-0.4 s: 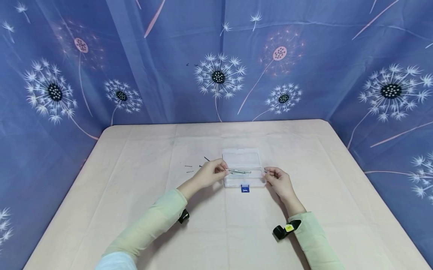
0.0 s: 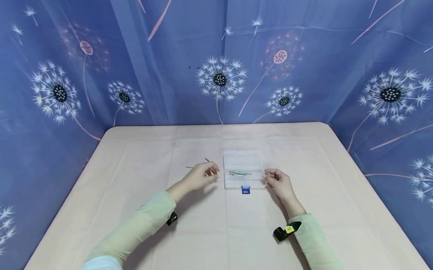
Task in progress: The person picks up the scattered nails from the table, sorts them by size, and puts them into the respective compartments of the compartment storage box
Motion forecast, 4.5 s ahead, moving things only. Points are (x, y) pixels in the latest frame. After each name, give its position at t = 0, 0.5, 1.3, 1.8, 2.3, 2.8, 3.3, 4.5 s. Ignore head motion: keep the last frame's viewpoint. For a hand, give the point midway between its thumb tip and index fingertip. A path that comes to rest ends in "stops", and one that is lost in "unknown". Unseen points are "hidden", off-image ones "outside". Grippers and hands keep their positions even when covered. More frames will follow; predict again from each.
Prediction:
small silver nail: hidden (191, 189) (191, 189) (190, 188) (190, 188) (189, 185) (198, 182) (224, 178)
left hand: (220, 174) (204, 177) (191, 187) (190, 188) (189, 187) (188, 183) (197, 180) (223, 179)

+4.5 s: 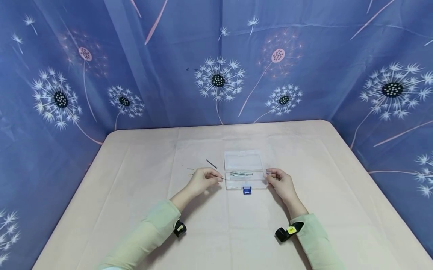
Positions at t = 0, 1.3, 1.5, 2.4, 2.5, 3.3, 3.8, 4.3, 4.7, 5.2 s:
small silver nail: (191, 175) (191, 175) (191, 175) (191, 175) (191, 175) (191, 175) (191, 174) (202, 172) (215, 176) (224, 179)
left hand: (223, 179) (221, 177) (216, 175) (196, 174) (195, 174) (192, 175) (192, 173) (203, 173) (213, 175) (224, 177)

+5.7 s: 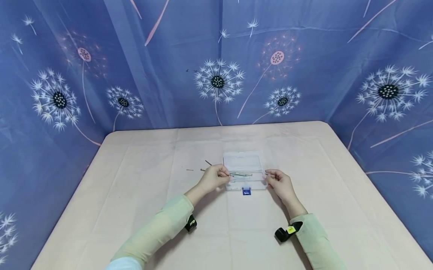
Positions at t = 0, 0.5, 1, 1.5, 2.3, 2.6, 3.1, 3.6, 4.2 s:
long gray nail: (203, 170) (203, 170) (203, 170) (203, 170) (212, 171) (214, 171) (219, 170) (229, 170) (240, 172)
left hand: (232, 178) (228, 176) (215, 173) (209, 173) (210, 172) (213, 169) (217, 168) (226, 168) (237, 171)

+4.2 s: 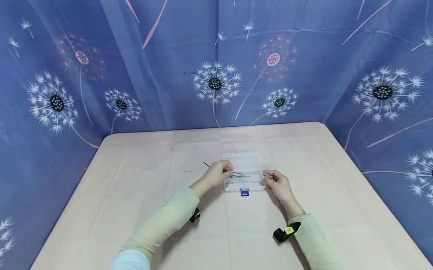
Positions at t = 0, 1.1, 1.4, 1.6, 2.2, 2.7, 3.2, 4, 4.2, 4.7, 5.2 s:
long dark nail: (207, 165) hidden hidden hidden (211, 170) (210, 170) (210, 169) (220, 165) (224, 165) (233, 165) (236, 174)
left hand: (235, 172) (227, 167) (221, 165) (219, 166) (213, 170) (212, 169) (211, 170) (222, 167) (226, 167) (235, 167) (240, 168)

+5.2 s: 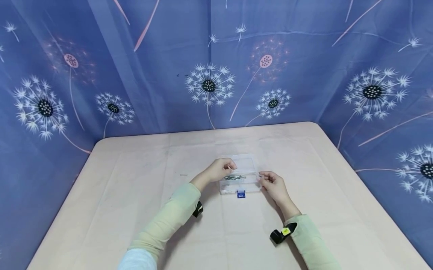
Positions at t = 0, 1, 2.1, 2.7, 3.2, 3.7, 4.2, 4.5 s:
small silver nail: (184, 175) (184, 175) (184, 175) (183, 175) (183, 175) (188, 170) (200, 170) (211, 173)
left hand: (236, 170) (209, 166) (184, 173) (183, 175) (183, 175) (188, 171) (201, 169) (211, 172)

